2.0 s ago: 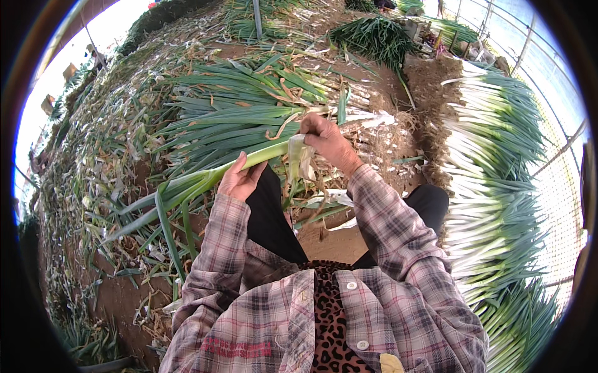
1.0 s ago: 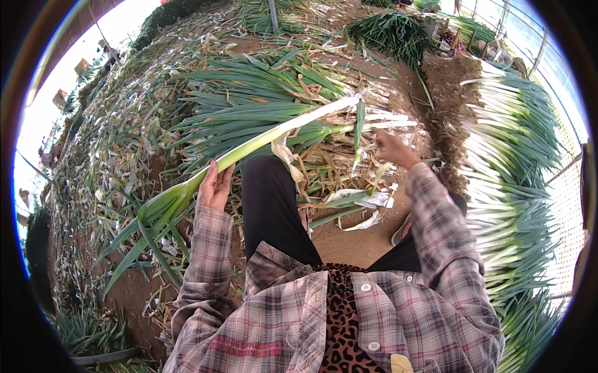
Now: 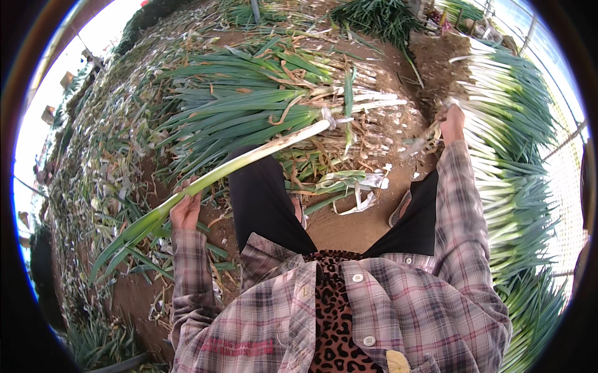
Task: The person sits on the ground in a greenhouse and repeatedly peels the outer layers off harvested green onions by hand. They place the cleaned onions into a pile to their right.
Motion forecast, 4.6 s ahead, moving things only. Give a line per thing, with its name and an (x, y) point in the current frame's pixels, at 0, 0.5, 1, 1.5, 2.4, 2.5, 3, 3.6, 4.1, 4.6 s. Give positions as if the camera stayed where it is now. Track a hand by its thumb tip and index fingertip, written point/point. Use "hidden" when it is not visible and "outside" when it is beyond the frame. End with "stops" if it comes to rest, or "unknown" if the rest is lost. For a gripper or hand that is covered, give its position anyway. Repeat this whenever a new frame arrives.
long green onion: (222, 171) (219, 160) (244, 137) (255, 162) (248, 161) (252, 158) (255, 152) (254, 154) (259, 154) (266, 158)
left hand: (188, 195)/(181, 185) (242, 161)/(233, 146) (210, 139)/(217, 131) (241, 146)/(244, 139) (233, 143)/(232, 142) (235, 140)/(234, 140) (240, 149)/(233, 140) (245, 145)/(242, 142) (249, 150)/(248, 147) (256, 149)/(262, 147)
right hand: (440, 111)/(438, 108) (296, 151)/(288, 129) (308, 134)/(308, 122) (259, 161)/(253, 148) (356, 126)/(355, 114) (298, 157)/(297, 138) (278, 162)/(270, 142) (281, 161)/(278, 152) (280, 156)/(282, 149) (279, 138)/(284, 135)

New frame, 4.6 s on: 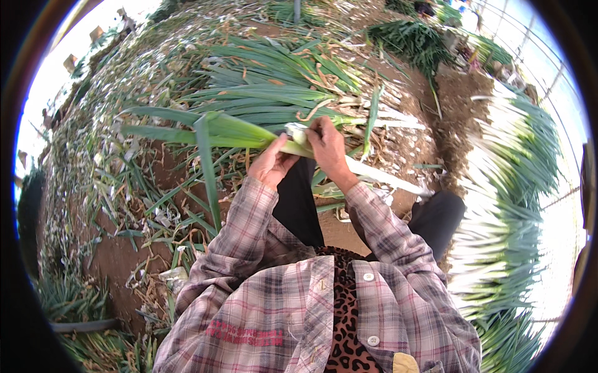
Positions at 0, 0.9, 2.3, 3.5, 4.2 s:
long green onion: (292, 147) (245, 150) (259, 163) (259, 165) (253, 165)
left hand: (282, 137)/(288, 136) (202, 155)/(198, 147) (265, 158)/(263, 155) (272, 174)/(261, 163) (260, 174)/(245, 165)
right hand: (310, 131)/(314, 129) (442, 153)/(442, 154) (344, 143)/(349, 149) (369, 143)/(368, 153) (370, 168)/(367, 159)

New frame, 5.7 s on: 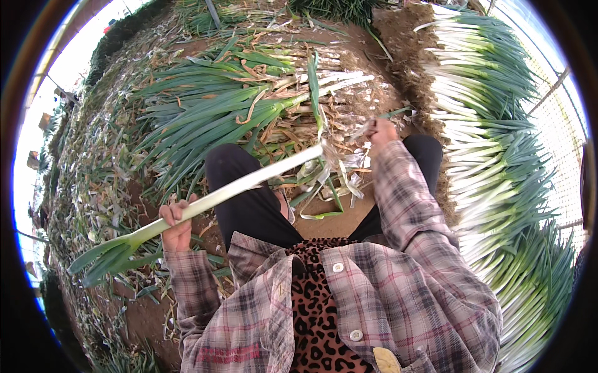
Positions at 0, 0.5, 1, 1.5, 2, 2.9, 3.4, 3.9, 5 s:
long green onion: (198, 207) (190, 194) (193, 190) (208, 184) (207, 187) (205, 189) (204, 191) (216, 192) (200, 212)
left hand: (192, 221)/(174, 221) (196, 193)/(186, 190) (197, 179)/(200, 178) (200, 182)/(203, 181) (203, 179)/(204, 179) (207, 183)/(208, 181) (208, 185)/(207, 182) (210, 193)/(203, 186) (197, 220)/(183, 220)
right hand: (367, 117)/(362, 118) (292, 145)/(282, 132) (293, 149)/(287, 141) (364, 94)/(362, 92) (313, 151)/(311, 142) (323, 163)/(319, 157) (321, 164)/(326, 162) (355, 117)/(355, 117) (334, 141)/(337, 119)

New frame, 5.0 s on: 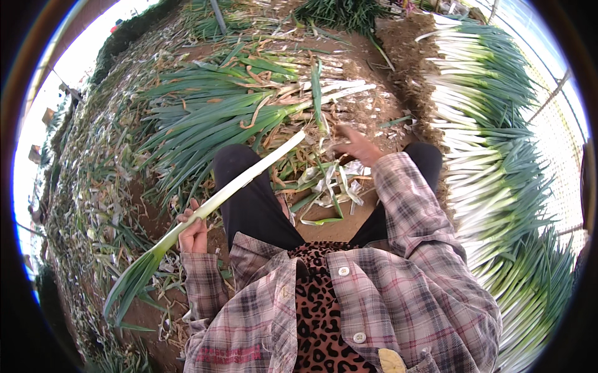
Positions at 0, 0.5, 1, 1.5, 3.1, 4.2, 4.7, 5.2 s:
long green onion: (201, 214) (219, 224) (187, 200) (225, 140) (365, 155) (360, 156) (359, 123) (456, 78)
left hand: (198, 222)/(184, 221) (227, 228)/(211, 225) (218, 189)/(203, 187) (191, 155)/(200, 150) (210, 204)/(212, 194) (166, 217)/(186, 218) (310, 122)/(309, 112) (478, 63)/(474, 51)
right hand: (334, 147)/(337, 125) (350, 135)/(350, 134) (303, 128)/(290, 106) (331, 111)/(326, 95) (459, 145)/(460, 135) (441, 162)/(444, 150) (460, 141)/(459, 130) (446, 180)/(448, 183)

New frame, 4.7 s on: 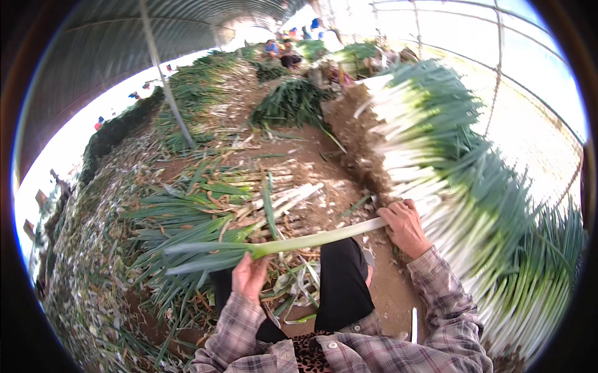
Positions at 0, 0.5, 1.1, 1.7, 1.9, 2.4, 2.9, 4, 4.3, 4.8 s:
long green onion: (285, 245) (385, 147) (482, 228) hidden hidden hidden hidden hidden hidden hidden
green onion with dry outer leaves: (245, 233) (245, 233) (245, 233) (245, 233) (245, 233) (243, 237) (230, 243) (201, 257) (198, 263) (211, 249)
left hand: (248, 252)/(248, 242) (376, 143)/(375, 126) (264, 274)/(264, 268) (240, 246)/(240, 238) (227, 247)/(226, 243) (224, 257)/(221, 255) (219, 247)/(220, 246) (193, 250)/(200, 247) (167, 249)/(179, 244) (179, 244)/(184, 235)
right hand: (388, 222)/(383, 213) (405, 249)/(408, 250) (438, 267)/(438, 269) (381, 202)/(376, 202) (307, 203)/(302, 204) (258, 231)/(253, 226) (249, 244)/(245, 235) (221, 274)/(214, 257) (222, 278)/(214, 266) (223, 264)/(217, 247)

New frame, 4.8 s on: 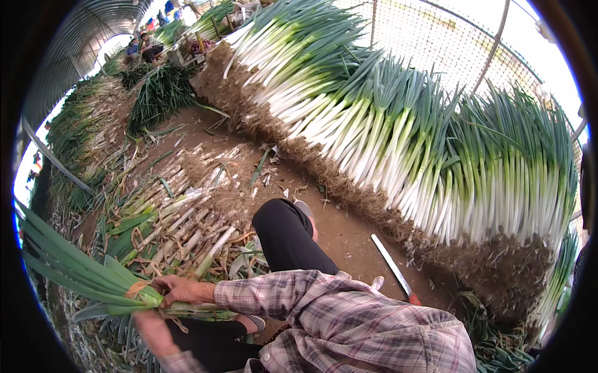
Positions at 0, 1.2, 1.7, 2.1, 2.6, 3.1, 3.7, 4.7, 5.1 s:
green onion with dry outer leaves: (149, 298) (148, 323) (181, 314) (182, 313) (159, 324) (161, 325) (162, 328) (173, 328) (179, 325)
left hand: (122, 314)/(122, 300) (136, 323)/(131, 319) (180, 306)/(172, 299) (180, 309)/(173, 305) (154, 319)/(149, 318) (155, 320)/(151, 317) (154, 316)/(153, 316) (172, 328)/(158, 317) (182, 329)/(161, 317)
right hand: (168, 307)/(153, 294) (248, 273)/(246, 266) (177, 282)/(178, 279) (234, 234)/(240, 229) (193, 312)/(185, 309) (194, 320)/(190, 314) (192, 317)/(189, 312) (187, 309)/(196, 308) (189, 294)/(200, 291)

